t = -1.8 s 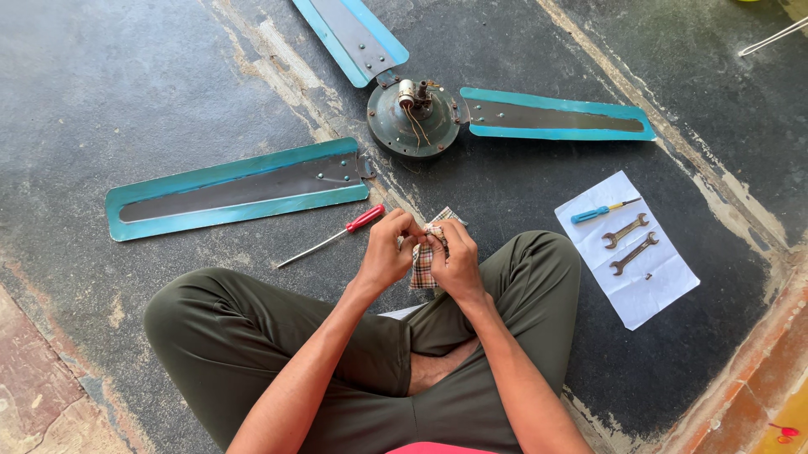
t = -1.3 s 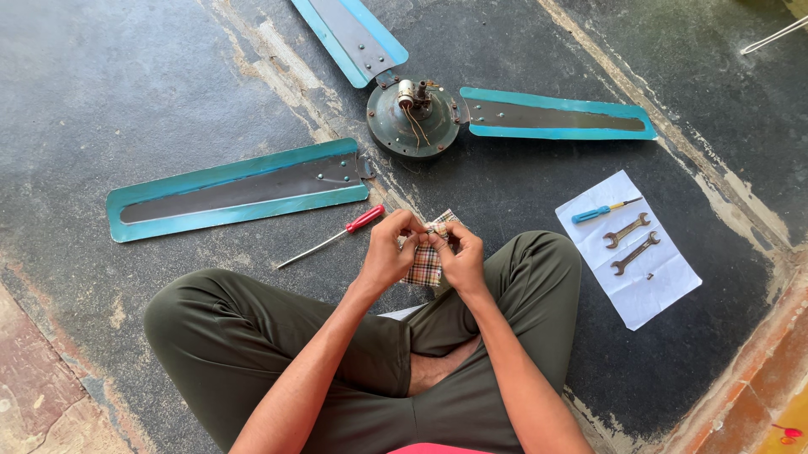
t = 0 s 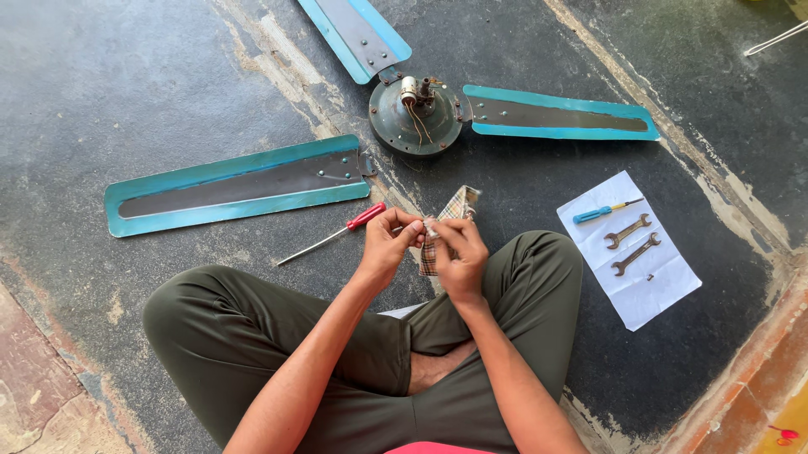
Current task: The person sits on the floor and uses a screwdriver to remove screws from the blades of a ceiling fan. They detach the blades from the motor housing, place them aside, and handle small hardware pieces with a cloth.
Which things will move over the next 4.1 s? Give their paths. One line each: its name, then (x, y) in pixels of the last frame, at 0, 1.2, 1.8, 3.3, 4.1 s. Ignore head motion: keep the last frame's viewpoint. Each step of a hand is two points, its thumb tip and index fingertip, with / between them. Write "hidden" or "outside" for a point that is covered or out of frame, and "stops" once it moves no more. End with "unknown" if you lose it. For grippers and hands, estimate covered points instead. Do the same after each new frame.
plaid cloth: (444, 230) (444, 217) (445, 218) (432, 250) (420, 230)

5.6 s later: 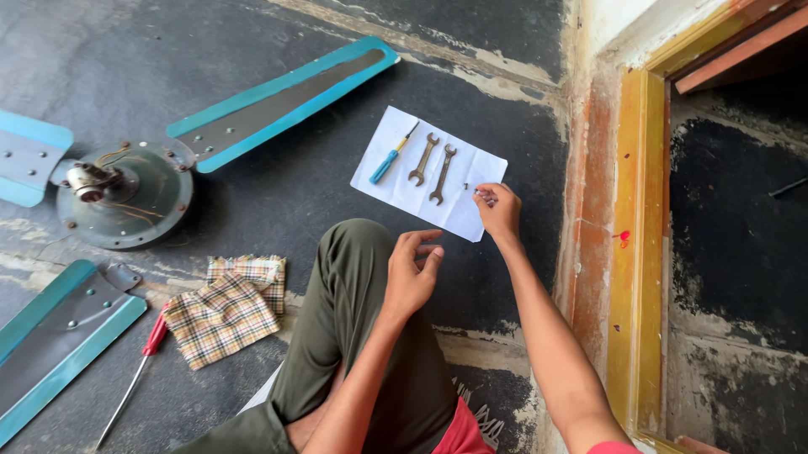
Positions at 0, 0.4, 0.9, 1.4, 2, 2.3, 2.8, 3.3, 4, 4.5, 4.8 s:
plaid cloth: (223, 311) (223, 311) (223, 311) (223, 311) (223, 311) (223, 311) (223, 311) (223, 311) (217, 306) (202, 329) (216, 327)
small metal screw: (477, 192) (473, 185) (472, 188) (473, 184) (476, 184) (478, 185) (465, 203) (444, 231) stops
left hand: (439, 251)/(439, 235) (441, 250)/(442, 239) (442, 249)/(443, 240) (441, 250)/(442, 240) (442, 252)/(443, 242) (441, 254)/(442, 243) (425, 270)/(430, 255) (149, 352)/(142, 345) (231, 333)/(228, 328) (182, 329)/(206, 308) (193, 344)/(211, 316)
right hand: (474, 196)/(478, 188) (471, 187)/(479, 187) (476, 193)/(476, 183) (472, 189)/(475, 187) (476, 191)/(479, 180) (478, 192)/(481, 180) (475, 179)/(479, 165) (247, 283)/(244, 270) (240, 287)/(245, 275) (240, 288)/(235, 282) (244, 306)/(226, 288)

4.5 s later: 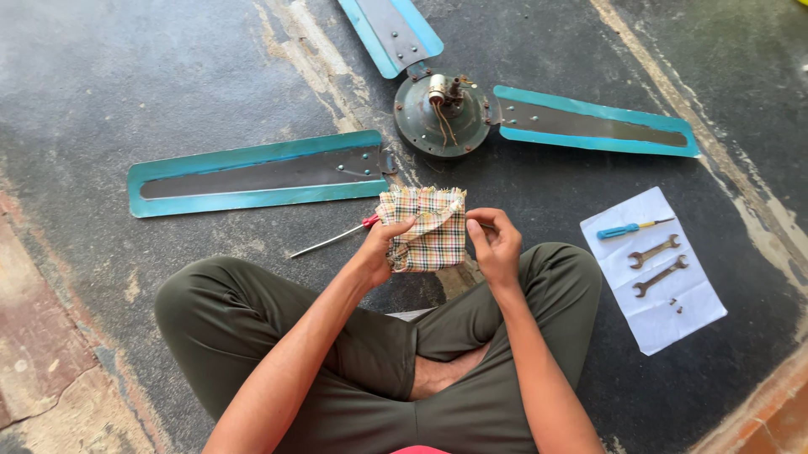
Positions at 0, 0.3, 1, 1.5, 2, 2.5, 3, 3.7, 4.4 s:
plaid cloth: (424, 230) (429, 235) (434, 233) (437, 241) (446, 222) (454, 219) stops
left hand: (412, 219)/(423, 217) (409, 235)/(423, 225) (410, 218)/(401, 197) (400, 217)/(397, 214) (409, 227)/(397, 207) (415, 236)/(414, 230) (421, 246)/(418, 236) (417, 238)/(404, 219) (339, 178)/(324, 145)
right hand: (467, 222)/(466, 215) (449, 236)/(449, 215) (449, 229)/(454, 211) (444, 235)/(449, 214) (460, 220)/(466, 200) (466, 217)/(473, 199) (467, 215)/(476, 197) (463, 221)/(466, 206) (460, 226)/(463, 209)

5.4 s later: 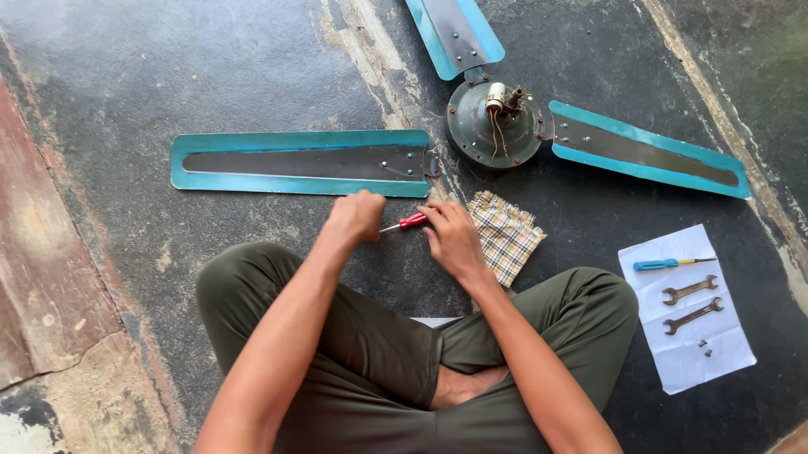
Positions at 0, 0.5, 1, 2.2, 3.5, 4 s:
red-handled screwdriver: (390, 228) (411, 220) (615, 257) (734, 354) (739, 368) (739, 368)
teal-edged fan blade: (300, 163) (300, 163) (300, 163) (300, 163) (313, 157) (333, 103)
left hand: (368, 231)/(370, 217) (382, 215)/(385, 212) (599, 213)/(614, 163) (658, 360)/(659, 349) (390, 187)/(388, 189) (377, 171)/(370, 170)
right hand: (427, 231)/(424, 209) (444, 232)/(444, 220) (582, 306)/(597, 295) (668, 352)/(679, 368) (436, 130)/(432, 119) (455, 162)/(453, 149)

